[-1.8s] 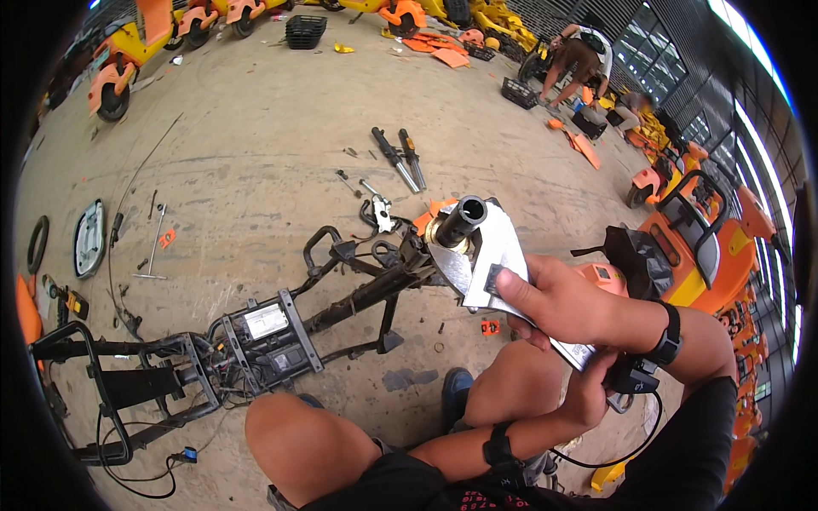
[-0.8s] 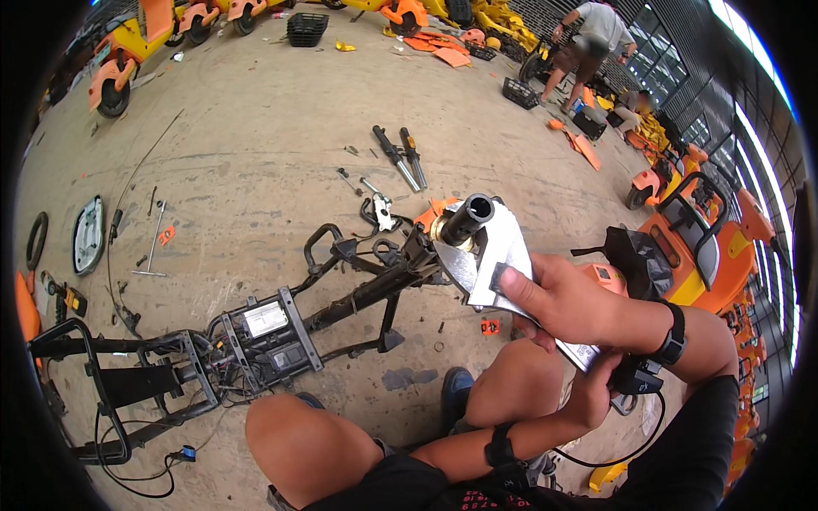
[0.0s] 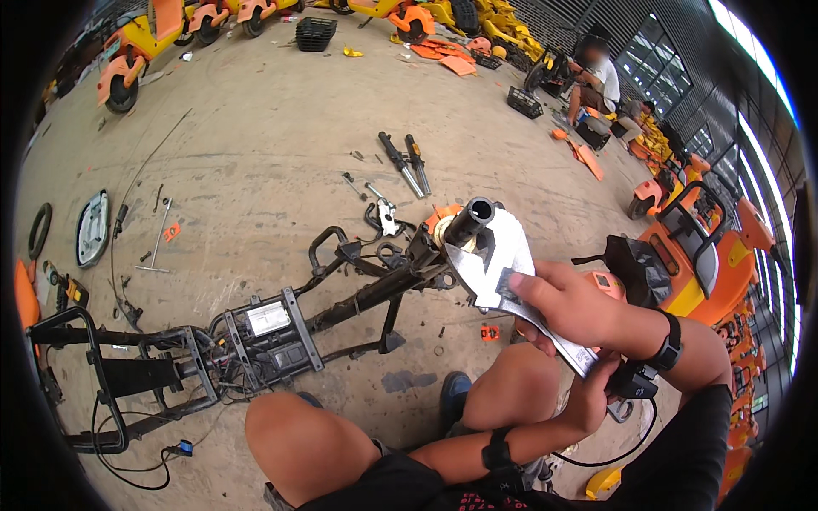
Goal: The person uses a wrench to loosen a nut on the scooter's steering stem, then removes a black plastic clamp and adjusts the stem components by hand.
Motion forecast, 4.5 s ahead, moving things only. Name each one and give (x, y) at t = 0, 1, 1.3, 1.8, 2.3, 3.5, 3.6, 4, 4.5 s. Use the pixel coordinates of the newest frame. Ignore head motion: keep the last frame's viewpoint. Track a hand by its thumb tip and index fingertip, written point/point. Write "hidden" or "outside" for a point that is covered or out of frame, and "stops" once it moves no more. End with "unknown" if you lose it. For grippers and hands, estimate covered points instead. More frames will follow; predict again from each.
large silver adjustable wrench: (534, 314) (515, 315) (512, 314) (512, 315) (515, 316) (511, 312) (510, 313) (516, 314) (528, 309)
left hand: (612, 353)/(621, 349) (603, 366)/(606, 375) (596, 361)/(607, 364) (592, 364)/(601, 352) (589, 367)/(593, 345) (571, 359)/(579, 353) (576, 361)/(584, 357) (577, 357)/(586, 355) (605, 353)/(609, 365)
right hand: (512, 278)/(509, 306) (511, 285)/(507, 311) (476, 273)/(489, 311) (490, 284)/(500, 315) (493, 281)/(496, 312) (486, 277)/(506, 330) (489, 279)/(507, 330) (502, 283)/(485, 301) (501, 273)/(481, 274)

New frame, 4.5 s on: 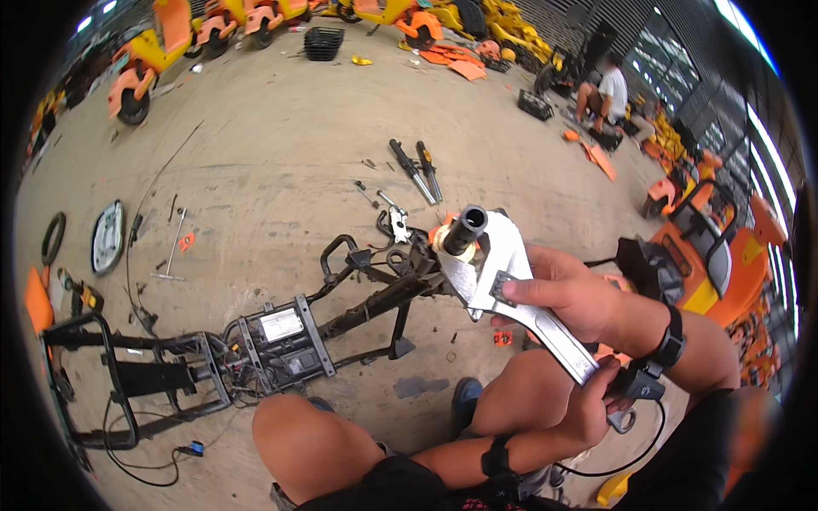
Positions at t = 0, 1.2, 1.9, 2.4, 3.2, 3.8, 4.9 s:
left hand: (612, 360)/(616, 371) (615, 355)/(619, 374) (616, 358)/(626, 365) (616, 359)/(623, 364) (613, 360)/(619, 371) (608, 366)/(621, 364) (614, 363)/(625, 355)
right hand: (499, 280)/(483, 281) (504, 277)/(492, 295) (507, 269)/(493, 295) (500, 280)/(492, 297) (494, 284)/(492, 302) (497, 290)/(487, 308) (503, 282)/(491, 301)

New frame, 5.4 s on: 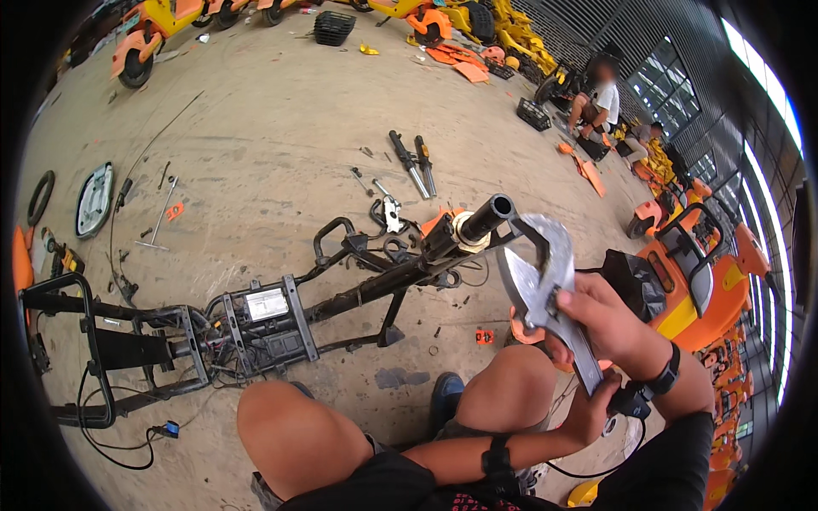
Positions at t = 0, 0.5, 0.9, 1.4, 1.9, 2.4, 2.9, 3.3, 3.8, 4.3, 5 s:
large silver adjustable wrench: (567, 330) (658, 305) (544, 279) (432, 337) (427, 332) (412, 336) (408, 335) (415, 334) stops
left hand: (615, 377)/(614, 387) (626, 377)/(613, 388) (526, 326)/(518, 331) (429, 354)/(420, 358) (418, 363)/(412, 368) (420, 357)/(416, 366) (407, 365)/(400, 364) (402, 343)/(399, 342) unknown
right hand: (556, 293)/(532, 316) (705, 272)/(641, 267) (605, 257)/(614, 241) (481, 266)/(518, 186) (511, 240)/(555, 182) (577, 243)/(588, 212) (504, 408)/(499, 382) (440, 351)/(450, 328) (325, 353)/(332, 334) (301, 317)/(310, 307) (283, 332)/(296, 324)

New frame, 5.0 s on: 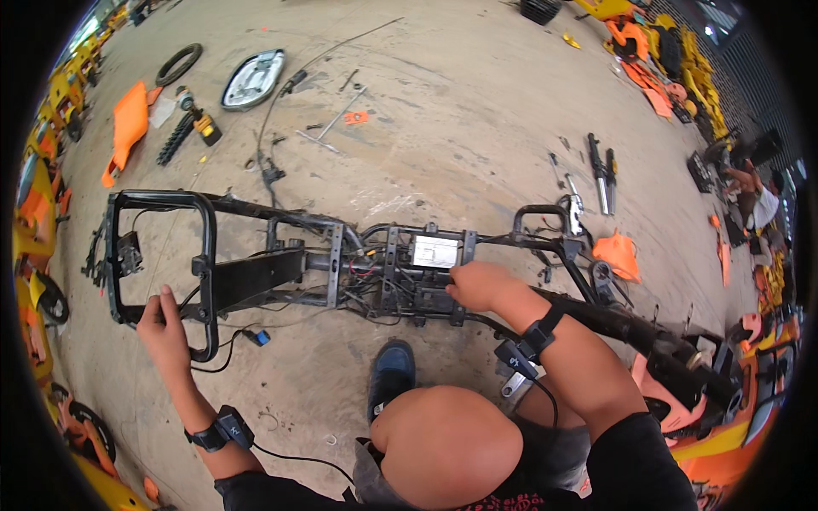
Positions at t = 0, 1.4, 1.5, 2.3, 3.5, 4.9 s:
black metal scooter frame: (415, 271) (417, 267) (416, 266) (394, 248) (415, 275) (412, 267)
left hand: (163, 287)/(168, 314) (156, 235)/(163, 254) (152, 236)/(162, 252) (219, 268)/(199, 268) (226, 277)/(197, 253) (295, 308)/(262, 266)
right hand: (450, 290)/(462, 287) (468, 357)/(470, 351) (465, 360)/(470, 353) unknown

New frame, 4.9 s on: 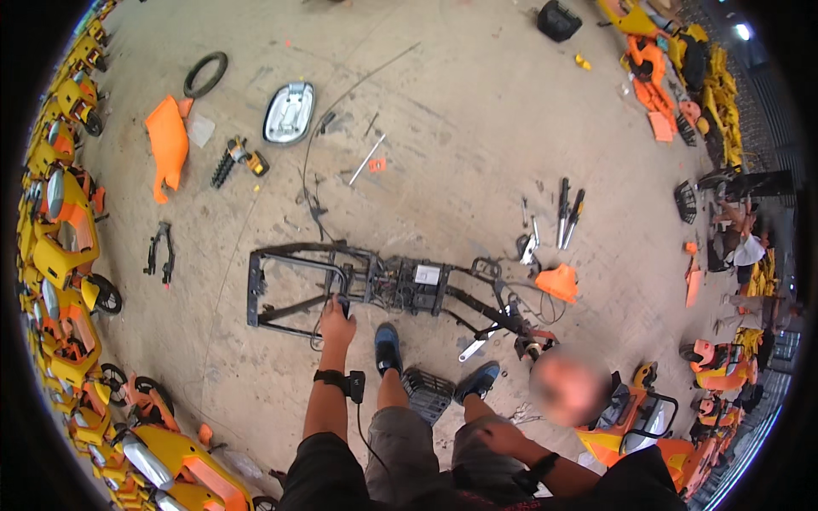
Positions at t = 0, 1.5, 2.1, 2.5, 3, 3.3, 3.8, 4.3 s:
black metal scooter frame: (412, 285) (403, 287) (398, 312) (408, 306) (408, 263) (401, 266) (415, 281) (407, 285)
small dark metal bit: (552, 200) (552, 200) (558, 211) (557, 218) (548, 290) hidden hidden hidden
left hand: (352, 316)/(333, 295) (310, 298)/(299, 311) (287, 300)/(288, 310) (288, 304)/(293, 310) (314, 293)/(317, 302) (343, 271)/(330, 284) (323, 270)/(318, 270) (316, 249)/(315, 254)
right hand: (478, 432)/(485, 435) (555, 246)/(558, 245) (556, 224)/(563, 229) (554, 232)/(560, 233) (549, 300)/(550, 297) (539, 425)/(538, 427) (450, 483)/(444, 483) outside/(351, 507)

